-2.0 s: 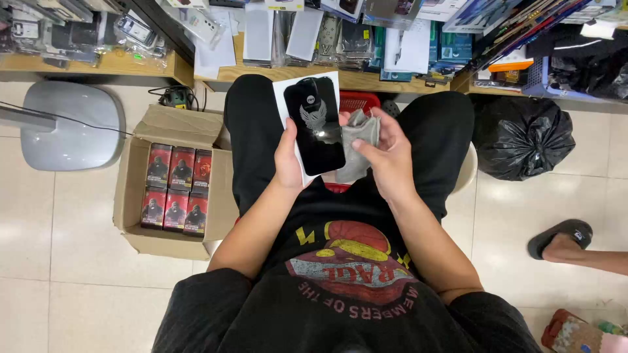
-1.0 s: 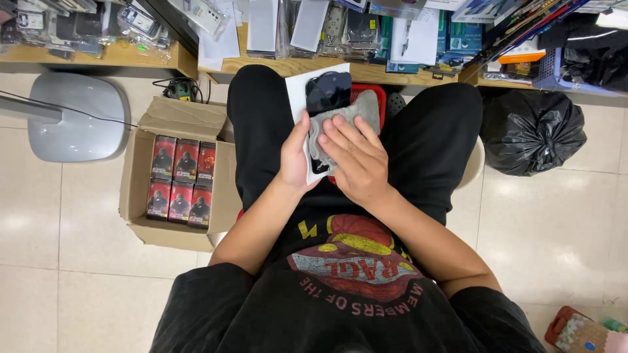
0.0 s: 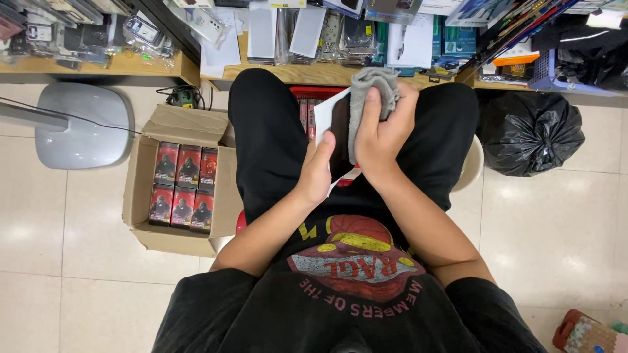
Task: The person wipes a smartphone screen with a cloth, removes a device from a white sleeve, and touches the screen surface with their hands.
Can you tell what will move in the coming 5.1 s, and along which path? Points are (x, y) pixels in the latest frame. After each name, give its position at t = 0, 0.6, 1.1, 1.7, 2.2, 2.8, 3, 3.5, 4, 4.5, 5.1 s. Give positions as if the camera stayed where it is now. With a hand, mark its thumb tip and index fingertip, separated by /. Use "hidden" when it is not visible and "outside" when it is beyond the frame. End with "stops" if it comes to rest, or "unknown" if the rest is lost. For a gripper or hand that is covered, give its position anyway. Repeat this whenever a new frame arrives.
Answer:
gray cleaning cloth: (367, 103) (363, 111) (353, 106) (326, 163) (336, 100) (328, 144) (327, 158) (355, 108) (345, 106) (331, 136) (379, 134)
black glass screen protector: (339, 135) (338, 129) (337, 147) (310, 107) (323, 154) (309, 99) (299, 100) (333, 143) (325, 157) (315, 100) (303, 96)
white paper sleeve: (328, 132) (324, 119) (324, 132) (287, 108) (305, 120) (285, 101) (277, 103) (317, 129) (309, 119) (286, 97) (282, 98)
left hand: (331, 130)/(340, 109) (329, 122)/(341, 103) (329, 124)/(341, 113) (289, 101)/(326, 91) (309, 114)/(334, 108) (284, 100)/(324, 89) (273, 93)/(316, 81) (317, 126)/(327, 113) (311, 116)/(332, 111) (289, 105)/(328, 97) (270, 85)/(318, 69)
right hand: (379, 89)/(386, 88) (371, 99)/(373, 98) (357, 97)/(364, 93) (337, 157)/(330, 150) (320, 120)/(314, 106) (310, 170)/(301, 159) (315, 182)/(305, 174) (357, 118)/(362, 102) (328, 129)/(326, 105) (313, 170)/(302, 150) (390, 110)/(382, 106)

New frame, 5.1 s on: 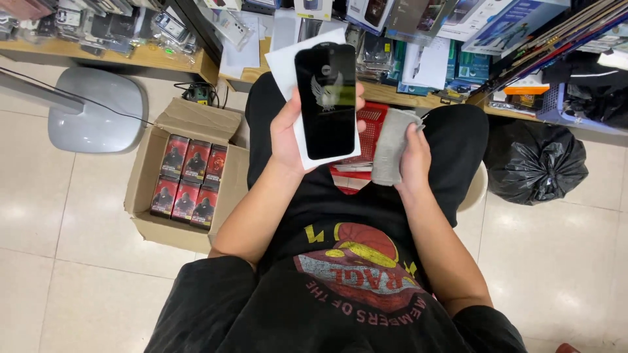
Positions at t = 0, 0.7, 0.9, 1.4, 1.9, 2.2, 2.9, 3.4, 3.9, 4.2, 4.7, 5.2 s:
gray cleaning cloth: (391, 145) (389, 148) (407, 125) (355, 115) (344, 159) (372, 156) (387, 65) hidden hidden hidden hidden hidden
black glass screen protector: (327, 100) (343, 118) (349, 127) (346, 95) (330, 105) (292, 90) (317, 93) outside outside outside outside outside
white paper sleeve: (306, 100) (324, 115) (331, 126) (322, 118) (306, 100) (277, 87) (304, 87) outside outside outside outside outside
left hand: (296, 86)/(344, 76) (314, 96)/(366, 103) (324, 104)/(371, 113) (324, 117)/(346, 115) (309, 98)/(345, 89) (268, 83)/(305, 66) (299, 80)/(326, 75) outside outside outside outside outside
right hand: (405, 122)/(397, 119) (395, 125)/(395, 127) (419, 111)/(426, 104) (336, 130)/(328, 117) (334, 178)/(325, 166) (384, 137)/(379, 130) (390, 58)/(395, 53) (385, 2)/(381, 11) (369, 17)/outside (380, 31)/outside (393, 21)/outside (405, 2)/outside

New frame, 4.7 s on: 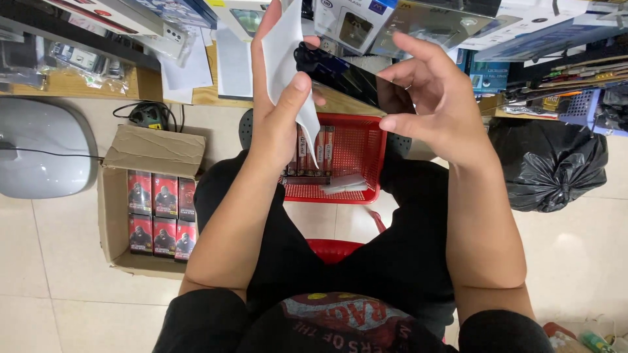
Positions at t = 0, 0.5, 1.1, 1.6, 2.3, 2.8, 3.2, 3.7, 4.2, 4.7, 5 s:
black glass screen protector: (353, 81) (375, 81) (450, 92) (409, 107) (406, 91) (371, 83) (349, 92) (342, 103) (376, 90) (413, 75) (417, 70)
white paper sleeve: (289, 78) (283, 82) (349, 111) (335, 93) (288, 81) (283, 84) (280, 86) (310, 99) (339, 121) (318, 90) (343, 95)
left hand: (302, 79)/(275, 11) (308, 89)/(279, 27) (371, 152)/(354, 62) (361, 113)/(349, 48) (325, 105)/(316, 57) (327, 134)/(282, 28) (333, 138)/(258, 32) (353, 150)/(287, 47) (380, 148)/(328, 73) (309, 86)/(325, 46) (338, 90)/(342, 94)
right hand: (382, 124)/(399, 39) (401, 106)/(430, 17) (461, 136)/(508, 21) (385, 153)/(454, 84) (398, 143)/(471, 73) (408, 124)/(431, 37) (365, 126)/(389, 35) (335, 154)/(333, 88) (323, 161)/(327, 90) (350, 126)/(367, 63) (354, 116)/(371, 76)

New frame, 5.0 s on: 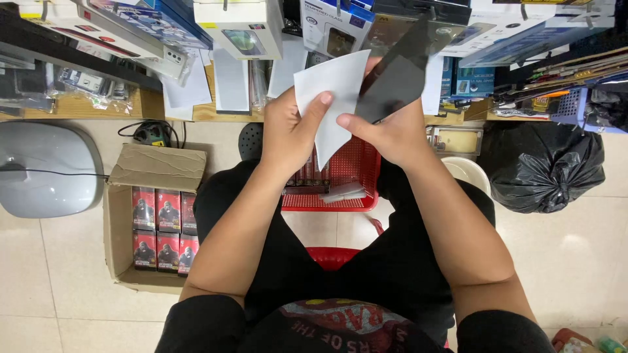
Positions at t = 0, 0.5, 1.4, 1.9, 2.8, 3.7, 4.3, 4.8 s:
black glass screen protector: (395, 74) (472, 60) (457, 73) (420, 87) (362, 89) hidden hidden hidden
white paper sleeve: (330, 100) (326, 96) (351, 105) (365, 108) (352, 144) (327, 102) (344, 72) (345, 79)
left hand: (324, 95)/(329, 100) (318, 94)/(321, 85) (325, 113)/(341, 108) (355, 116)/(358, 102) (338, 94)/(355, 108) (287, 69)/(308, 75) (311, 76)/(296, 62) (326, 85)/(305, 69)
right hand: (340, 119)/(354, 81) (392, 99)/(402, 48) (410, 113)/(393, 63) (346, 109)/(380, 61) (387, 71)/(370, 78) (339, 128)/(331, 103) (358, 83)/(368, 60) (345, 88)/(361, 73)

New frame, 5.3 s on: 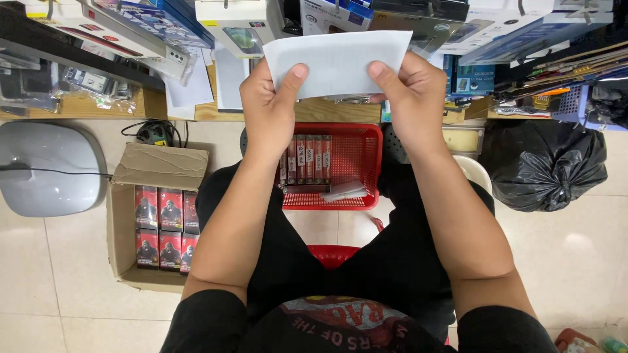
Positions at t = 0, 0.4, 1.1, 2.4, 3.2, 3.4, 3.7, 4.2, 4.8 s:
white paper sleeve: (338, 65) (328, 71) (326, 75) (334, 57) (333, 69) (330, 63) (331, 63) (323, 56) (328, 45)
left hand: (302, 68)/(305, 57) (295, 63)/(289, 38) (286, 77)/(284, 45) (303, 66)/(302, 51) (322, 73)/(298, 59) (304, 64)/(302, 62) (299, 63)/(299, 75) (290, 57)/(293, 54) (285, 57)/(294, 49)
right hand: (373, 67)/(369, 55) (366, 70)/(393, 21) (365, 76)/(363, 53) (374, 64)/(369, 53) (344, 74)/(367, 60) (364, 66)/(368, 51) (366, 65)/(362, 52) (372, 65)/(368, 59) (373, 68)/(375, 51)

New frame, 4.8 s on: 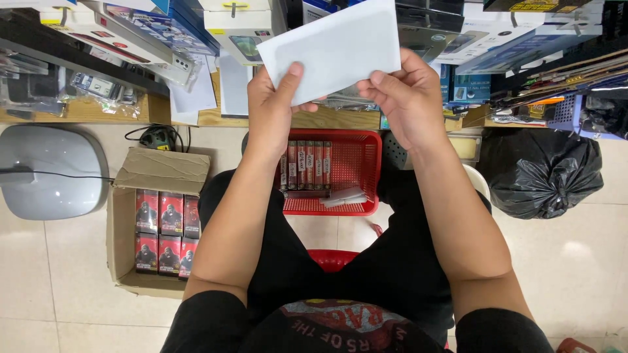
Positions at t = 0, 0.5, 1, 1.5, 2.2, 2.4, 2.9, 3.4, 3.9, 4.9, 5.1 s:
white paper sleeve: (331, 52) (328, 55) (316, 79) (306, 90) (290, 121) (274, 109) (237, 95) (241, 88) (241, 88) (241, 88) hidden
white paper sleeve: (234, 86) (234, 86) (234, 86) (234, 86) (234, 86) (234, 86) (234, 86) (268, 61) (280, 69) (305, 89) (305, 90)
left hand: (289, 64)/(298, 56) (324, 91)/(306, 64) (328, 102)/(319, 62) (310, 76)/(311, 74) (231, 60)/(228, 53) (290, 82)/(289, 71) (401, 160)/(395, 154) (424, 180)/(420, 163) (423, 183)/(421, 176) (271, 66)/(299, 70) (260, 66)/(309, 56)
right hand: (373, 75)/(375, 59) (369, 73)/(386, 34) (339, 113)/(343, 53) (328, 107)/(319, 95) (306, 121)/(306, 114) (312, 107)/(311, 105) (273, 85)/(285, 73) (268, 78)/(277, 77) (293, 86)/(295, 85) (333, 115)/(336, 100) (318, 125)/(316, 132)

